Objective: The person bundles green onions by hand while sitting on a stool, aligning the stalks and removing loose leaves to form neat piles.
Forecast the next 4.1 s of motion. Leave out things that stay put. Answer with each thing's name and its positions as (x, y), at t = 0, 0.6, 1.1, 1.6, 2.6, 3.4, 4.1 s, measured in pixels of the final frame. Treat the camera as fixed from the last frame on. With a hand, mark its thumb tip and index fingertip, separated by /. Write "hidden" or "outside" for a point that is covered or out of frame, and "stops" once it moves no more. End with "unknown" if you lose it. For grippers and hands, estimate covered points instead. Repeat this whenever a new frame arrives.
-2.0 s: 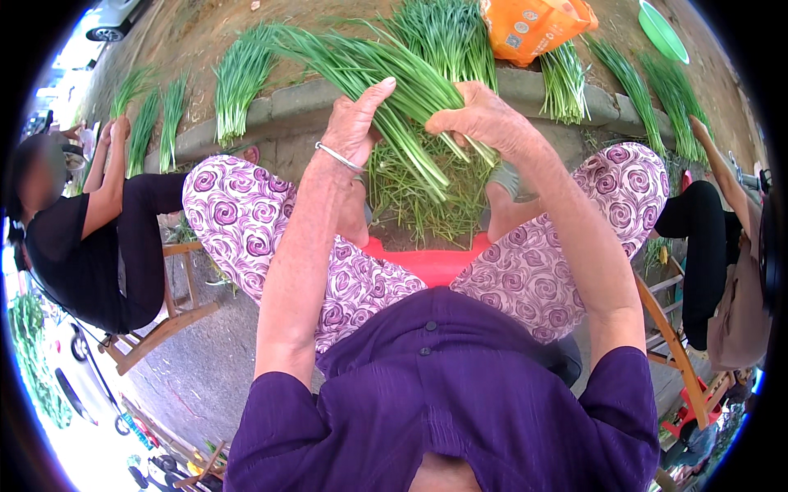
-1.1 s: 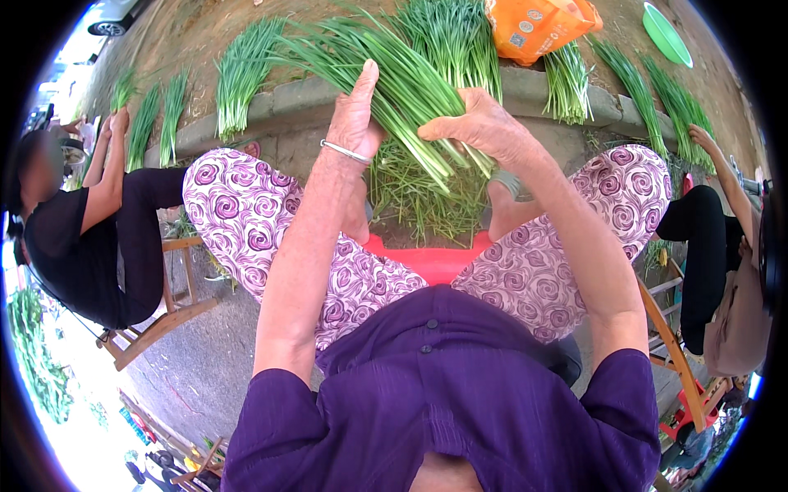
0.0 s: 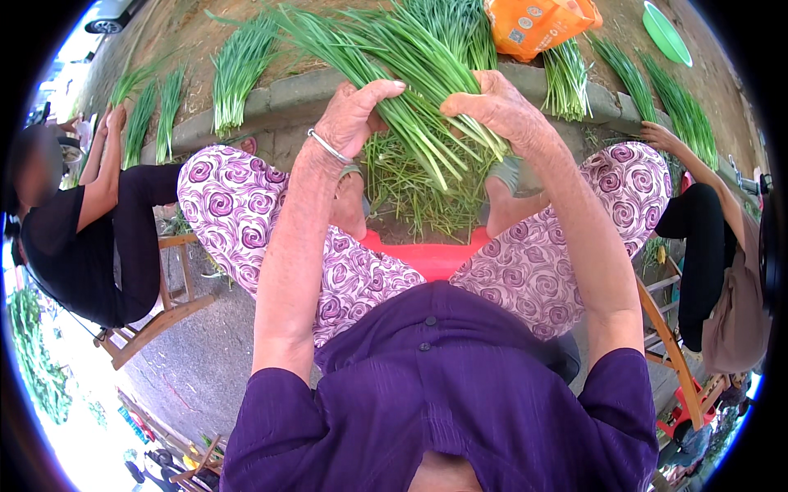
left hand: (399, 83)/(409, 71) (400, 83)/(407, 70) (402, 83)/(411, 70) (401, 86)/(407, 81) (373, 68)/(386, 72) (356, 66)/(384, 61) (341, 62)/(377, 50)
right hand: (447, 109)/(444, 106) (440, 120)/(442, 115) (441, 124)/(436, 111) (435, 124)/(430, 112) (422, 126)/(421, 116) (419, 130)/(421, 114) (410, 145)/(408, 139)

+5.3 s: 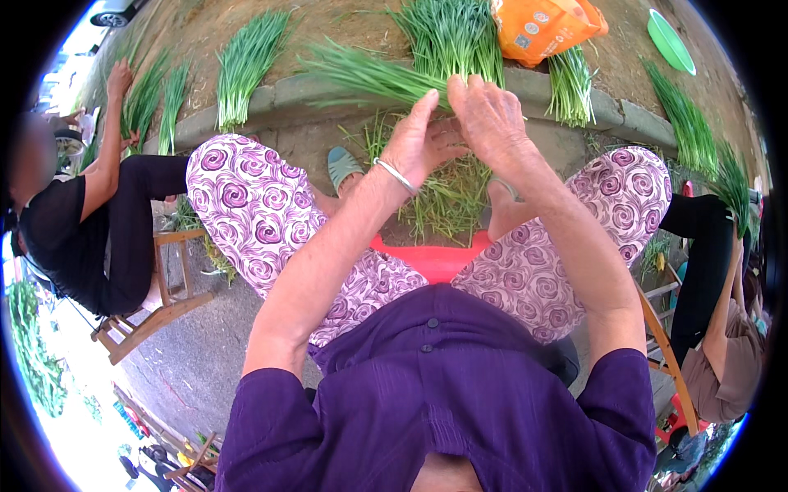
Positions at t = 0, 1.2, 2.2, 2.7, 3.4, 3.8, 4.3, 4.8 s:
bunch of green onions: (416, 86) (386, 93) (383, 94) (395, 91) (402, 100) (367, 94) (435, 92) (395, 101)
left hand: (430, 95)/(453, 106) (395, 69)/(404, 63) (371, 56)/(393, 52) (383, 52)/(422, 55) (395, 63)/(430, 65) (338, 45)/(371, 40) (448, 105)/(468, 118) (392, 68)/(413, 62)
right hand: (468, 108)/(464, 93) (431, 116)/(434, 114) (450, 114)/(452, 117) (410, 151)/(404, 152) (406, 168)/(404, 164) (422, 185)/(424, 180) (443, 128)/(452, 127) (413, 162)/(419, 160)

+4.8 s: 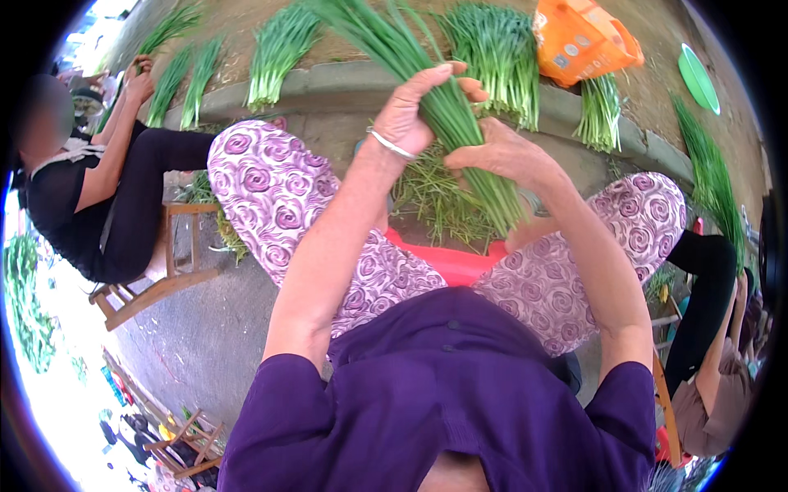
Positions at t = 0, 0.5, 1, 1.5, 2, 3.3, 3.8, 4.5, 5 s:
bunch of green onions: (441, 101) (413, 77) (424, 13) (429, 16) (419, 29) (422, 32) outside (432, 89) (475, 87)
left hand: (443, 68)/(462, 66) (445, 67)/(446, 72) (441, 18)/(437, 16) (435, 23)/(434, 12) (434, 34)/(430, 26) (433, 30)/(434, 27) outside (403, 12)/(442, 37) (484, 115)/(501, 130)
right hand: (452, 163)/(456, 163) (458, 153)/(459, 126) (422, 8)/outside (411, 7)/(437, 4) (406, 16)/(428, 5) (406, 0)/outside (463, 53)/(461, 35) (451, 174)/(440, 174) (478, 151)/(472, 155)

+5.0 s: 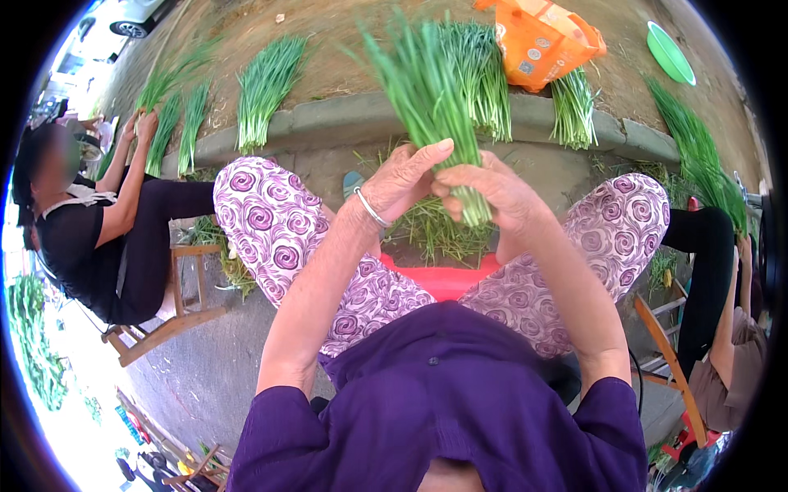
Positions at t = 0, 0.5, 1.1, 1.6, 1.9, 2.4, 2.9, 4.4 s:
bunch of green onions: (433, 113) (423, 109) (414, 94) (400, 96) (360, 103) (340, 97) (340, 96) (458, 142)
left hand: (444, 139)/(466, 149) (406, 85)/(450, 95) (452, 129)/(460, 106) (428, 102)/(439, 95) (355, 73)/(365, 75) (325, 68)/(334, 69) (334, 70)/(345, 70) (492, 164)/(486, 165)
right hand: (443, 173)/(439, 177) (430, 176)/(425, 183) (430, 176)/(423, 158) (425, 164)/(419, 181) (478, 105)/(444, 134) (460, 116)/(447, 131) (451, 133)/(445, 140) (449, 110)/(452, 119)

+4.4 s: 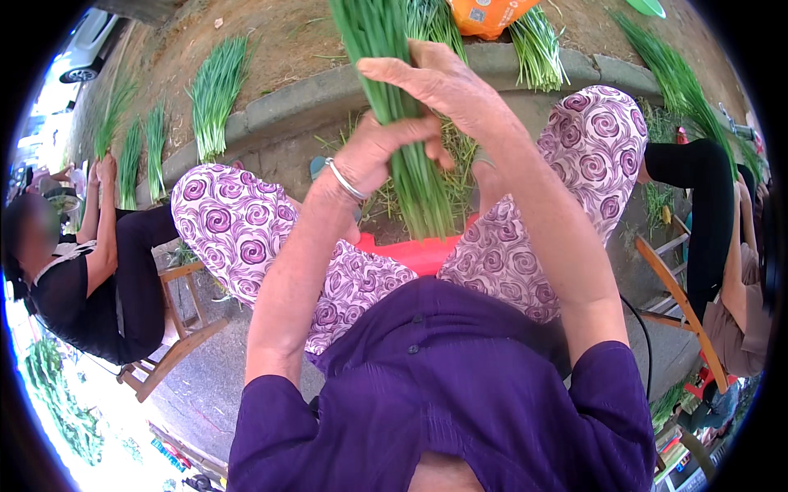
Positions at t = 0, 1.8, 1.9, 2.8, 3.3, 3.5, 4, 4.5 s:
bunch of green onions: (394, 105) (270, 87) (269, 84) (238, 114) (250, 112) (258, 112) (264, 113) (254, 113)
left hand: (437, 120)/(433, 122) (282, 65)/(293, 77) (288, 65)/(297, 78) (213, 76)/(222, 94) (232, 71)/(245, 92) (246, 69)/(258, 93) (254, 69)/(265, 92) (239, 73)/(250, 93)
right hand: (371, 73)/(384, 82) (387, 127)/(397, 132) (389, 123)/(399, 131) (374, 146)/(377, 151) (362, 175)/(363, 170) (357, 176)/(366, 179) (362, 169)/(361, 175) (367, 170)/(361, 174)

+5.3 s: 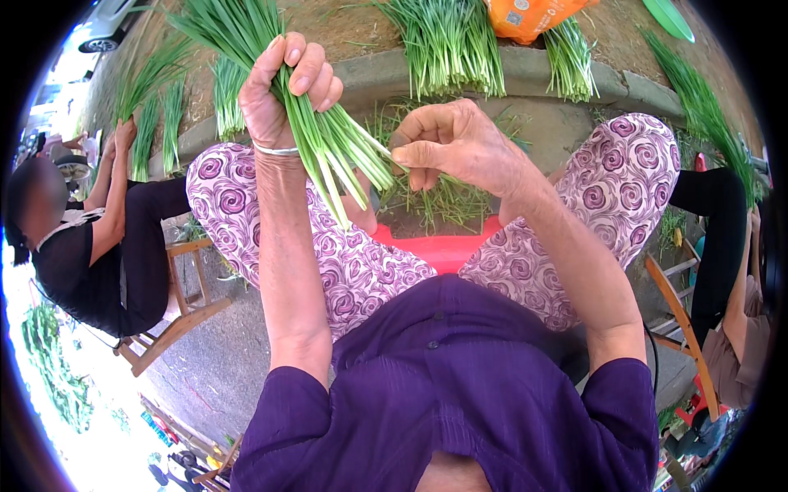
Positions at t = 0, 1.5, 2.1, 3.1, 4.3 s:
bunch of green onions: (288, 86) (311, 89) (348, 89) (337, 90) (409, 75)
left hand: (273, 42)/(286, 62) (300, 55)/(310, 62) (356, 56)/(363, 61) (333, 50)/(342, 54) (349, 49)/(411, 60)
right hand: (398, 150)/(402, 161) (480, 67)/(465, 59) (404, 139)/(404, 143) (392, 155)/(396, 163) (404, 115)/(401, 123)

